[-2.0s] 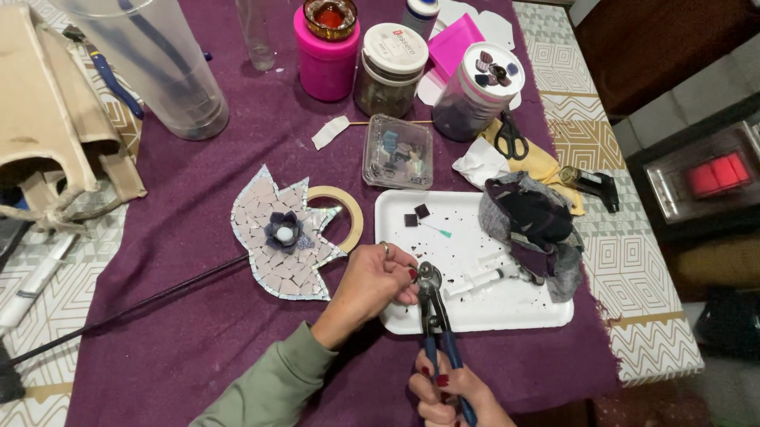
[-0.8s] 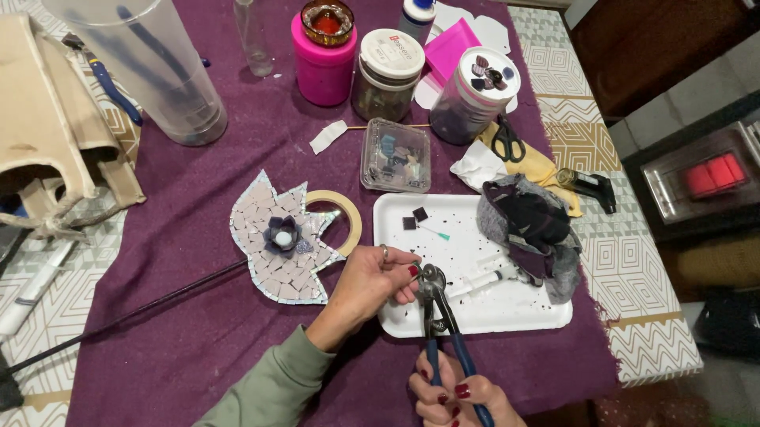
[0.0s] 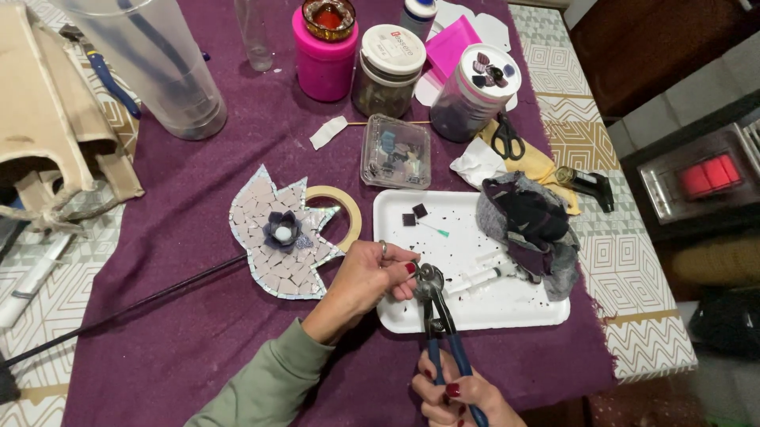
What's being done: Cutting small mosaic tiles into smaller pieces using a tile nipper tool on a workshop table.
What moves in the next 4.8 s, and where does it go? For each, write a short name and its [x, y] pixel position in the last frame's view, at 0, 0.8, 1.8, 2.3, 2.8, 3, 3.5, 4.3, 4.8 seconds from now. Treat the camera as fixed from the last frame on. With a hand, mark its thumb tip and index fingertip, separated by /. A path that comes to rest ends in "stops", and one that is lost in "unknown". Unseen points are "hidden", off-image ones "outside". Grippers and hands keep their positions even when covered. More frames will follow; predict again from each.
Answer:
blue-handled tile nipper: [438, 324] [440, 320] [440, 323] [439, 326] [438, 322] [438, 325] [453, 321] [443, 322] [443, 322]
right hand: [457, 385]/[435, 373] [470, 385]/[429, 371] [475, 380]/[432, 372] [456, 388]/[444, 378] [474, 382]/[435, 375] [457, 385]/[440, 377] [484, 378]/[442, 368] [473, 388]/[433, 374] [470, 383]/[432, 373]

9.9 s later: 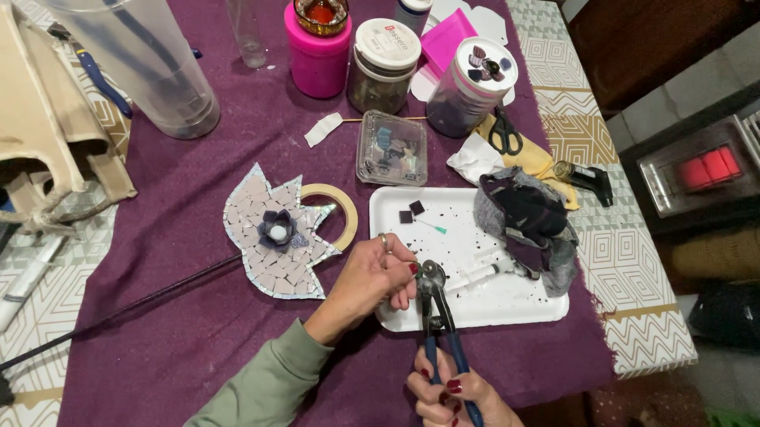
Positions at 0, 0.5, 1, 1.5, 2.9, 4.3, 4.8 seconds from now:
blue-handled tile nipper: [437, 320] [436, 322] [435, 320] [438, 322] [438, 321] [455, 322] [452, 321]
left hand: [410, 272]/[411, 264] [410, 273]/[411, 265] [409, 270]/[410, 264] [412, 271]/[411, 266] [412, 269]/[413, 262] [421, 269]/[421, 263] [414, 262]/[425, 253]
right hand: [460, 384]/[432, 374] [463, 387]/[427, 374] [454, 381]/[431, 373] [466, 387]/[425, 372] [464, 383]/[423, 372] [491, 387]/[440, 372] [483, 384]/[434, 367]

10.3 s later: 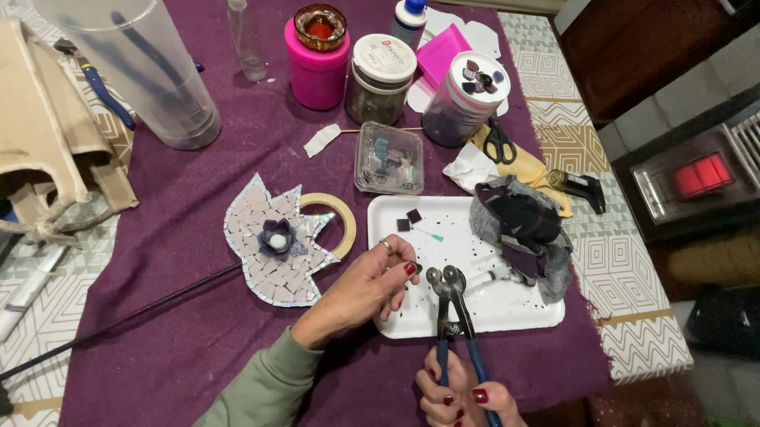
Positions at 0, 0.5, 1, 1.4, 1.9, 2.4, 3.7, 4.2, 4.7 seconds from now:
blue-handled tile nipper: [455, 327] [449, 328] [443, 329] stops
right hand: [483, 394]/[437, 375] [473, 395]/[433, 374] [469, 395]/[430, 380] [468, 393]/[432, 380] [466, 390]/[437, 382] [473, 392]/[433, 382] [469, 387]/[438, 381] stops

